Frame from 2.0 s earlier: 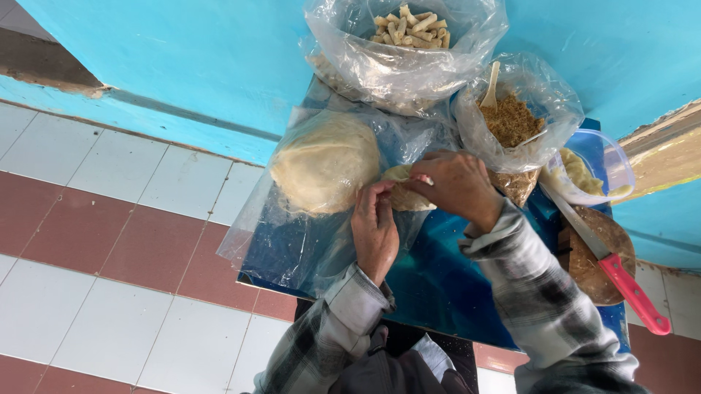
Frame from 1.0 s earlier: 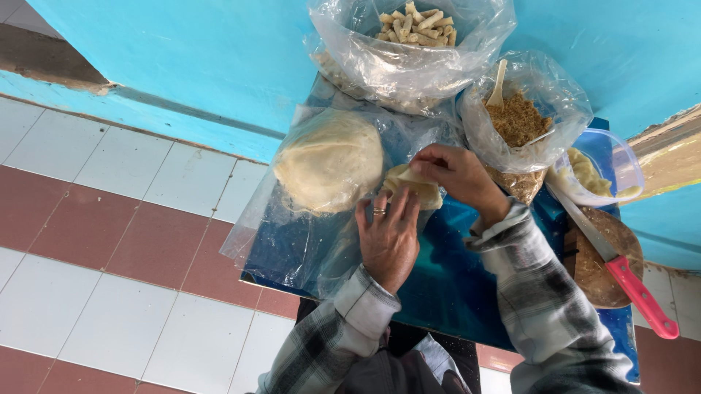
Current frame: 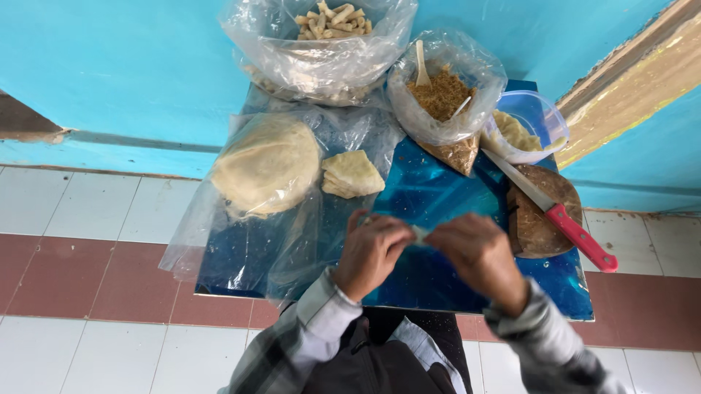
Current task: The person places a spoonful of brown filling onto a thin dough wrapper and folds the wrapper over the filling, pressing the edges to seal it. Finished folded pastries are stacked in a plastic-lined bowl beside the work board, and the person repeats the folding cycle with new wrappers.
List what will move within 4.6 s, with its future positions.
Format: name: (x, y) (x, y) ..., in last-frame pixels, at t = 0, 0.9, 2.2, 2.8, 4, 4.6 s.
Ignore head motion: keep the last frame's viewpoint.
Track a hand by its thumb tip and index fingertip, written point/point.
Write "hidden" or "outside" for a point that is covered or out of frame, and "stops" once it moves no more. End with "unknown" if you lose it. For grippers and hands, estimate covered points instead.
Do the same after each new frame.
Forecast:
small translucent plastic spoon: (461, 108) (461, 108) (461, 108) (461, 108) (461, 108) (453, 124)
thin triangular dough wrapper: (418, 234) (419, 261) stops
left hand: (411, 240)/(411, 239) (396, 286)/(398, 275) (401, 293)/(403, 274) (401, 299)/(403, 277) (401, 297)/(402, 281) (398, 276)/(391, 261)
right hand: (441, 247)/(432, 239) (531, 165)/(526, 150) (460, 290)/(424, 270) (456, 291)/(429, 266) (494, 149)/(490, 141) (452, 108)/(452, 110)

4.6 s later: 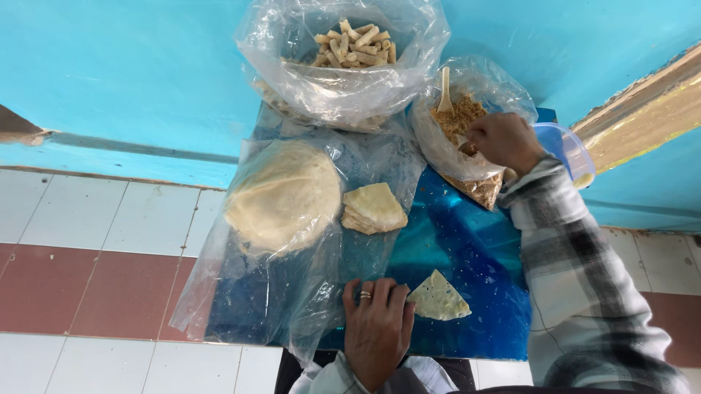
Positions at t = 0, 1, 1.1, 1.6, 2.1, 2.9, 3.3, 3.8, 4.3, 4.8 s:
small translucent plastic spoon: (468, 147) (448, 296) (449, 298) (458, 290) (466, 121) stops
thin triangular dough wrapper: (438, 299) (438, 299) (438, 299) (438, 299) (438, 299) (437, 291) (433, 293) (431, 282) stops
left hand: (413, 308)/(405, 292) (426, 311)/(418, 275) (431, 301)/(423, 272) (401, 299)/(398, 277) (413, 298)/(408, 295) (428, 311)/(429, 298) (422, 315)/(424, 304) (420, 298)/(422, 292) (419, 286)/(414, 281) (420, 284)/(417, 284)
right hand: (466, 130)/(464, 132) (464, 303)/(458, 294) (463, 309)/(456, 297) (482, 303)/(476, 291) (471, 223)/(479, 222) (446, 300)/(457, 294) (437, 321)/(443, 301) (432, 297)/(434, 287) (431, 306)/(432, 296) (431, 288)/(437, 282)

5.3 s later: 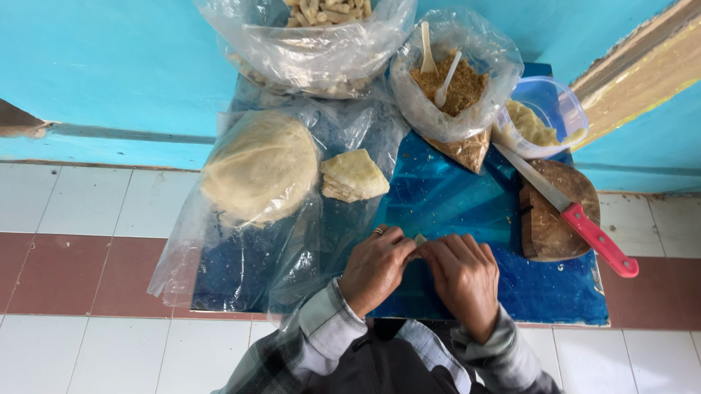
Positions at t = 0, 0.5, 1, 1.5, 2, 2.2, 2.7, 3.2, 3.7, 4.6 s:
thin triangular dough wrapper: (417, 245) (418, 217) outside hidden hidden hidden hidden hidden hidden hidden
thin triangular dough wrapper: hidden (358, 172) (358, 172) (364, 165) (364, 156) (365, 155) (420, 168) (415, 250) stops
left hand: (412, 255)/(413, 249) (393, 222)/(401, 214) (384, 227)/(389, 207) (364, 205)/(356, 176) (368, 204)/(362, 171) (366, 205)/(362, 173) (365, 215)/(370, 184) (406, 277)/(409, 267) (407, 279)/(411, 262) (405, 275)/(404, 263)
right hand: (426, 252)/(428, 250) (409, 240)/(431, 193) (402, 9)/outside (379, 159)/(377, 152) (377, 131)/(370, 137) (378, 132)/(372, 134) (433, 168)/(427, 163) (518, 147)/(532, 122) (510, 195)/(490, 175) (451, 248)/(420, 247)

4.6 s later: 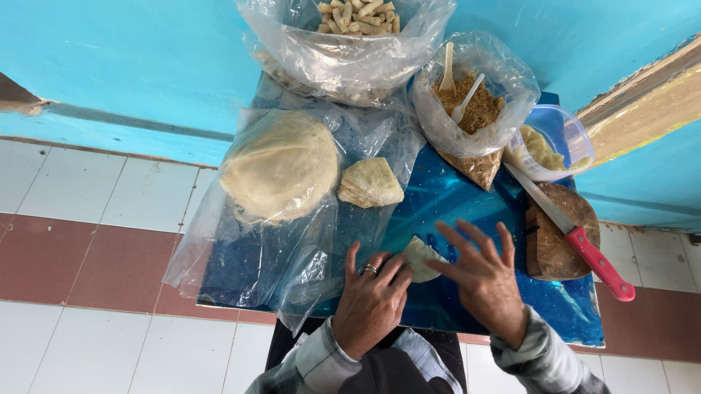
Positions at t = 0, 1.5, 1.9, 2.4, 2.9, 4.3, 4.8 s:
small translucent plastic spoon: (467, 98) (473, 114) (485, 128) (431, 256) (429, 263) (478, 104) (478, 104)
left hand: (407, 285)/(407, 273) (397, 291)/(402, 275) (392, 284)/(398, 266) (413, 277)/(410, 235) (411, 273)/(407, 238) (393, 269)/(389, 270) (404, 274)/(403, 262)
right hand: (453, 262)/(424, 258) (474, 104)/(473, 116) (505, 127)/(492, 135) (444, 258)/(441, 253) (444, 270)/(441, 260) (445, 251)/(456, 245) (429, 272)/(440, 259)

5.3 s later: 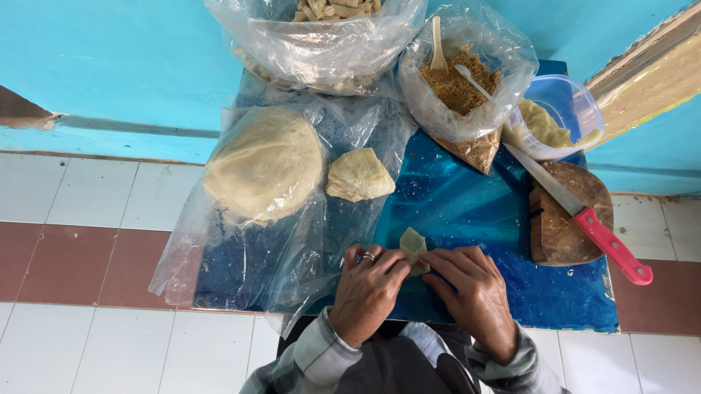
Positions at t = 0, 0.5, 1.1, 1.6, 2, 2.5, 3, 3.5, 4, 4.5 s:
thin triangular dough wrapper: (414, 252) (410, 244) (410, 242) (410, 239) (411, 238) (415, 234) hidden hidden hidden hidden
thin triangular dough wrapper: hidden hidden hidden hidden hidden (364, 170) (364, 170) (368, 167) (369, 159) (371, 154)
left hand: (405, 273)/(407, 266) (407, 257)/(407, 251) (405, 266)/(406, 251) (399, 238)/(399, 235) (397, 244)/(402, 238) (400, 240)/(406, 234) (365, 194)/(376, 188) (366, 196)/(371, 183) (368, 198)/(369, 175) (374, 196)/(372, 162)
right hand: (425, 279)/(426, 254) (414, 255)/(416, 249) (412, 250)/(414, 238) (418, 253)/(416, 246) (413, 255)/(414, 239) (420, 260)/(418, 232) (425, 153)/(423, 126) (380, 166)/(382, 151) (380, 157)/(378, 149) (372, 138)/(369, 137)

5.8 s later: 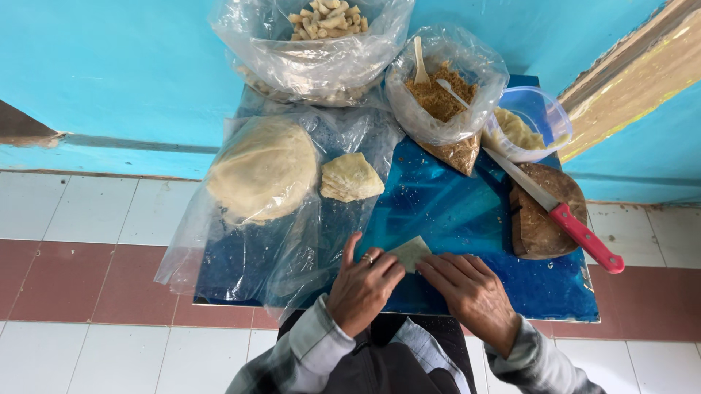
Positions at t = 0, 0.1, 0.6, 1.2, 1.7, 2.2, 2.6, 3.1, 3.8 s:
small translucent plastic spoon: (452, 93) (452, 93) (452, 93) (452, 93) (452, 93) (454, 91) (456, 81) (463, 103) (435, 253)
left hand: (397, 275)/(399, 273) (396, 283)/(398, 280) (400, 289)/(406, 283) (400, 291)/(404, 273) (403, 294)/(406, 274) (402, 292)/(406, 275) (407, 298)/(408, 278) (404, 290)/(407, 276) (407, 275)/(405, 247)
right hand: (441, 286)/(419, 264) (448, 287)/(426, 266) (516, 165)/(525, 152) (445, 268)/(417, 244) (456, 272)/(425, 256) (457, 95)/(467, 101) (481, 80)/(477, 84) (485, 97)/(478, 98) (458, 253)/(448, 244)

